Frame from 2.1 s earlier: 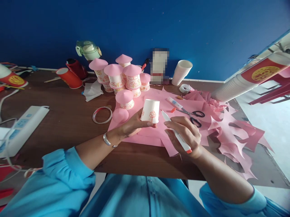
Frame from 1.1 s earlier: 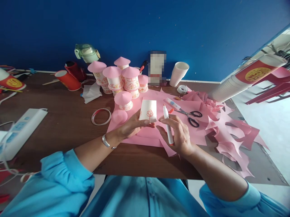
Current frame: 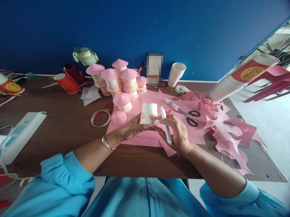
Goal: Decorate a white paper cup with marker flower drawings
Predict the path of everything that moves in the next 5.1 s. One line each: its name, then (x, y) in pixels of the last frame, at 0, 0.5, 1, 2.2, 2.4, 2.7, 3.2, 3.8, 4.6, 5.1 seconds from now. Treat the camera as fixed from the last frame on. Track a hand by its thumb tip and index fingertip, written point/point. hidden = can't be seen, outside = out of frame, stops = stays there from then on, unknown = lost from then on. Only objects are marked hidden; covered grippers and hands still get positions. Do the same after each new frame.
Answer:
white marker with red end: (166, 125) (168, 125) (169, 125) (171, 133) (170, 126) (168, 121) (167, 124) (165, 127) (173, 141) (179, 113)
left hand: (150, 127)/(157, 118) (141, 118)/(151, 114) (150, 126)/(154, 116) (156, 126)/(150, 111) (156, 127)/(150, 109) (151, 124)/(151, 108) (150, 127)/(154, 111) (149, 124)/(155, 112) (150, 125)/(153, 110) (153, 127)/(148, 108)
right hand: (158, 126)/(159, 121) (159, 127)/(161, 120) (160, 126)/(160, 120) (163, 131)/(161, 125) (163, 126)/(160, 119) (161, 123)/(161, 114) (160, 123)/(159, 116) (163, 125)/(157, 120) (162, 134)/(158, 131) (171, 116)/(164, 110)

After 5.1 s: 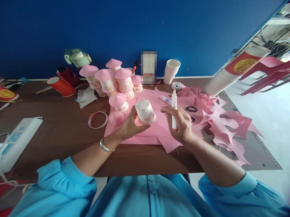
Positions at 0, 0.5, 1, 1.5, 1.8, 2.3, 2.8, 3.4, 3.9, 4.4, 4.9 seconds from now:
white paper cup with flower drawings: (145, 112) (145, 115) (147, 116) (150, 119) stops
white marker with red end: (174, 110) (172, 102) (174, 114) (167, 123) (183, 132) (160, 139) (164, 144) (160, 124) (165, 106) stops
red marker cap: hidden hidden hidden (156, 127) (146, 115) (144, 114) (148, 121) (144, 115) (160, 102) stops
orange marker cap: (171, 95) (171, 95) (171, 95) (171, 95) (171, 95) (171, 95) (171, 95) (171, 95) (171, 95) (166, 91) (157, 84)
left hand: (150, 125)/(144, 107) (148, 123)/(145, 108) (152, 125)/(151, 117) (150, 126)/(150, 127) (148, 118)/(148, 116) (144, 114)/(148, 115) (148, 124)/(150, 125) (146, 119)/(146, 112) (144, 115)/(144, 112) (140, 113)/(142, 112) (137, 108)/(136, 103)
right hand: (167, 113)/(160, 107) (168, 109)/(163, 103) (156, 119)/(155, 115) (151, 129)/(149, 124) (163, 138)/(156, 120) (152, 136)/(151, 134) (152, 138)/(150, 139) (157, 123)/(152, 111) (169, 107)/(168, 108) (165, 95)/(169, 91) (158, 88)/(153, 84)

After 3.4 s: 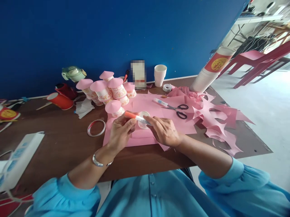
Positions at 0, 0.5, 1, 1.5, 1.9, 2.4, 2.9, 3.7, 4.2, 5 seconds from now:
white paper cup with flower drawings: (144, 120) (144, 120) (144, 120) (144, 120) (144, 120) (144, 120) (144, 120) (134, 116) (133, 112) (130, 111)
white marker with red end: (146, 122) (157, 107) stops
red marker cap: (130, 115) (151, 104) stops
white marker with orange end: hidden hidden hidden (153, 91) (143, 117) (164, 93) (153, 105) (152, 112) (153, 114) (161, 125)
orange marker cap: (163, 96) (163, 96) (156, 93) (145, 88) (133, 116) hidden hidden hidden hidden hidden
left hand: (137, 120)/(138, 115) (138, 118)/(138, 114) (135, 116)/(136, 115) (131, 112)/(130, 107) (134, 116)/(136, 117) (133, 113)/(137, 113) (136, 124)/(137, 108) (141, 123)/(145, 115) (138, 119)/(142, 114) (140, 126)/(141, 113)
right hand: (150, 123)/(144, 113) (162, 108)/(162, 109) (158, 97)/(161, 93) (147, 92)/(142, 88) (142, 120)/(139, 116) (162, 94)/(160, 87) (150, 112)/(147, 105) (145, 122)/(143, 111) (145, 123)/(144, 112) (156, 130)/(149, 120)

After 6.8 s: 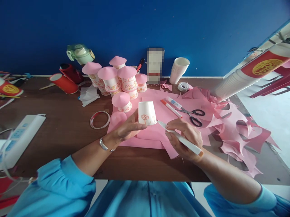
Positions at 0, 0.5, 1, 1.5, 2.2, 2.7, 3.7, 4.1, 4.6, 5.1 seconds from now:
white marker with orange end: (180, 139) (173, 137) (176, 140) (175, 140) (178, 136) (174, 139) (179, 140) (178, 140) (180, 140) (177, 135)
left hand: (149, 127)/(153, 109) (151, 131)/(152, 109) (150, 128)/(155, 114) (150, 130)/(155, 116) (148, 127)/(154, 116) (151, 129)/(154, 114) (150, 126)/(156, 115) (153, 128)/(157, 119) (150, 127)/(155, 117) (150, 123)/(155, 113)
right hand: (167, 131)/(166, 131) (162, 135)/(161, 130) (165, 132)/(163, 134) (163, 132)/(162, 134) (166, 132)/(163, 126) (162, 135)/(159, 128) (166, 134)/(163, 133) (166, 134)/(162, 133) (167, 133)/(164, 136) (166, 132)/(163, 121)

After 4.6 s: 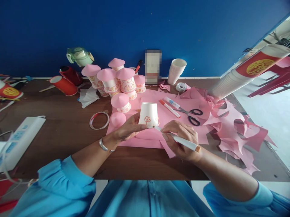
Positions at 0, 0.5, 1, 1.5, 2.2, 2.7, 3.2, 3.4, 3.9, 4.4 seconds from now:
white marker with orange end: (177, 139) (175, 134) (171, 137) (176, 138) (174, 138) (178, 138) (176, 140) (172, 139) (177, 139) (176, 140)
right hand: (166, 132)/(162, 134) (164, 131)/(160, 120) (162, 135)/(157, 125) (163, 133)/(161, 133) (163, 133)/(160, 134) (166, 133)/(163, 131) (164, 134)/(160, 133) (162, 135)/(159, 131) (164, 134)/(161, 130) (164, 134)/(161, 133)

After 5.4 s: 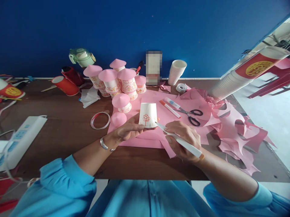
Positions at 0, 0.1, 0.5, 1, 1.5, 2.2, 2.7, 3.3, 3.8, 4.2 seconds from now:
white marker with orange end: (180, 140) (179, 138) (177, 136) (174, 135) (177, 137) (175, 143) (176, 144) (174, 145) stops
left hand: (145, 127)/(152, 116) (144, 128)/(152, 115) (146, 124)/(151, 115) (144, 124)/(151, 115) (146, 126)/(152, 116) (150, 128)/(155, 119) (150, 133)/(154, 123) (153, 130)/(153, 125) (153, 130)/(154, 123) (153, 131)/(154, 123)
right hand: (167, 135)/(163, 132) (166, 134)/(163, 128) (165, 134)/(162, 125) (164, 132)/(161, 124) (165, 131)/(161, 128) (160, 134)/(159, 134) (161, 134)/(159, 135) (160, 134)/(158, 136) stops

